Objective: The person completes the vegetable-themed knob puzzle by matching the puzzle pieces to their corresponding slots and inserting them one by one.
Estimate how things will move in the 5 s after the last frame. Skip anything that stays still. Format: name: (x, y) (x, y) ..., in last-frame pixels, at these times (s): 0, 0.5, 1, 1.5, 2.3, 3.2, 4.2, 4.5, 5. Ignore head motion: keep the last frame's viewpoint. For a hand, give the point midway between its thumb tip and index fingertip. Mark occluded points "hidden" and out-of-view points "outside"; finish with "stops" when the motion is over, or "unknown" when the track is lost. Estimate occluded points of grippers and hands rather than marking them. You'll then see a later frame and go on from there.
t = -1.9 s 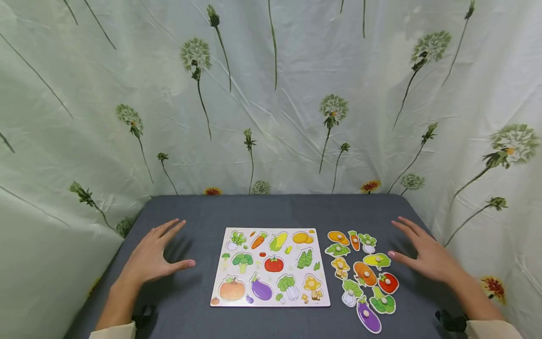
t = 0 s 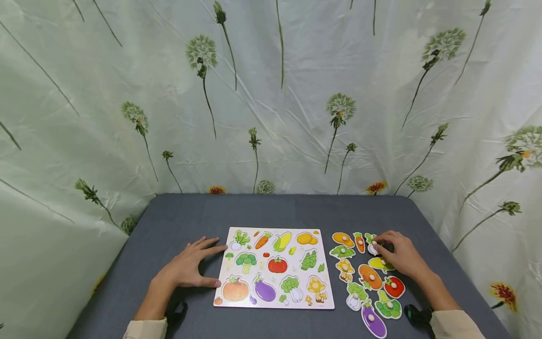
white radish puzzle piece: (372, 244) (358, 238) (333, 231) (302, 227) (254, 235) (237, 241) stops
right hand: (372, 247) (359, 240) (333, 233) (300, 230) (252, 238) (235, 243) (237, 242) (246, 240) (269, 237)

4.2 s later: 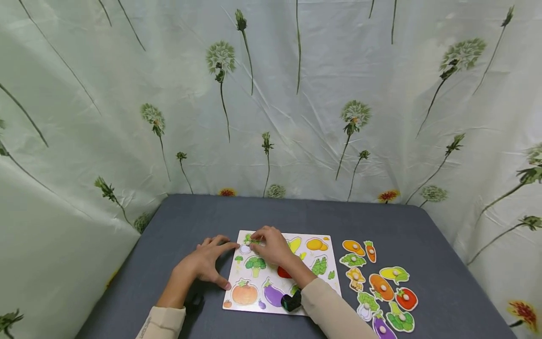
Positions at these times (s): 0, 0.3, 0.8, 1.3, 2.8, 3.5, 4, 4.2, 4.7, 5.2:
orange carrot puzzle piece: (370, 251) (370, 251) (370, 251) (370, 251) (373, 251) (374, 251) (378, 248) (378, 248) (374, 244) (364, 241)
right hand: (247, 244) (257, 243) (280, 241) (313, 239) (373, 255) (371, 254) (376, 253) (377, 252) (372, 248) (363, 245)

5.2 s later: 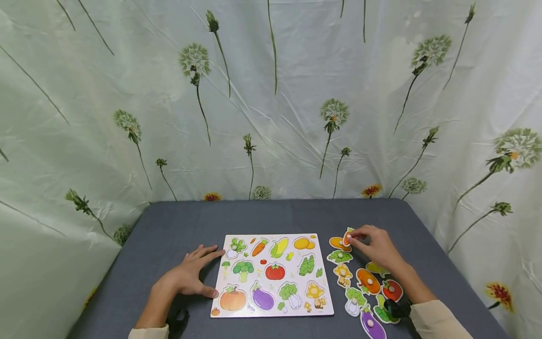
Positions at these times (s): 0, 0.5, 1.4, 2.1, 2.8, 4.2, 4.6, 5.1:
orange carrot puzzle piece: (348, 237) (336, 234) (308, 233) (288, 236) (268, 243) (258, 249) stops
right hand: (348, 241) (334, 238) (306, 237) (286, 239) (267, 245) (254, 251) (255, 251) (263, 248)

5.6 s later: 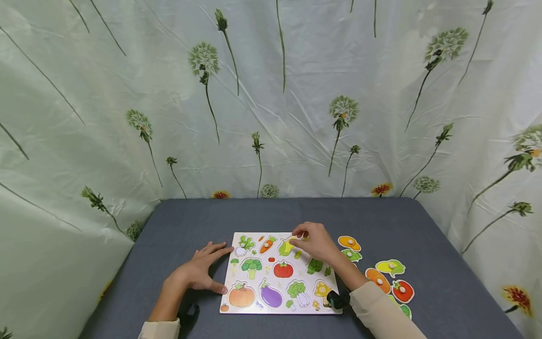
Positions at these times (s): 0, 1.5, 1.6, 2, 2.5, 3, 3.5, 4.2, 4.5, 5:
yellow corn puzzle piece: (390, 267) (390, 267) (390, 267) (390, 267) (390, 267) (389, 268) (387, 262) (382, 252) (371, 249) (354, 243)
right hand: (288, 241) (366, 247) (371, 248) (380, 257) (384, 265) (388, 269) (389, 265) (381, 255) (371, 251) (354, 245)

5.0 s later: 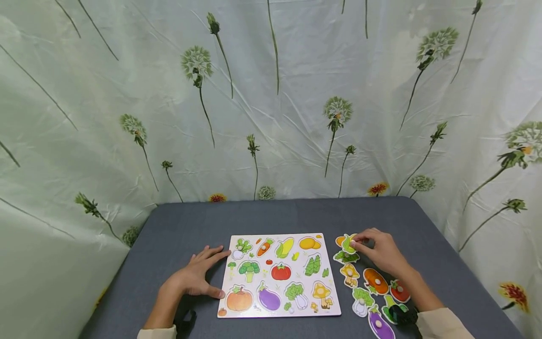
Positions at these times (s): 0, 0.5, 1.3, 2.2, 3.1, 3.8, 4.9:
yellow corn puzzle piece: (351, 244) (333, 240) (304, 241) (284, 249) stops
right hand: (351, 246) (331, 242) (303, 242) (281, 250) (280, 249) (295, 244) (332, 239)

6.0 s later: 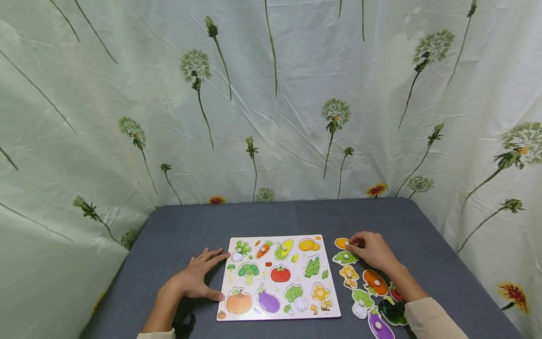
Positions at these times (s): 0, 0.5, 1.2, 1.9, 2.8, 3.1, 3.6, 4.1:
golden potato puzzle piece: (345, 244) (345, 243) (347, 241) (343, 237) (326, 236) (319, 237) (310, 240) (307, 244)
right hand: (346, 248) (345, 247) (348, 244) (344, 240) (326, 239) (319, 240) (310, 243) (306, 246)

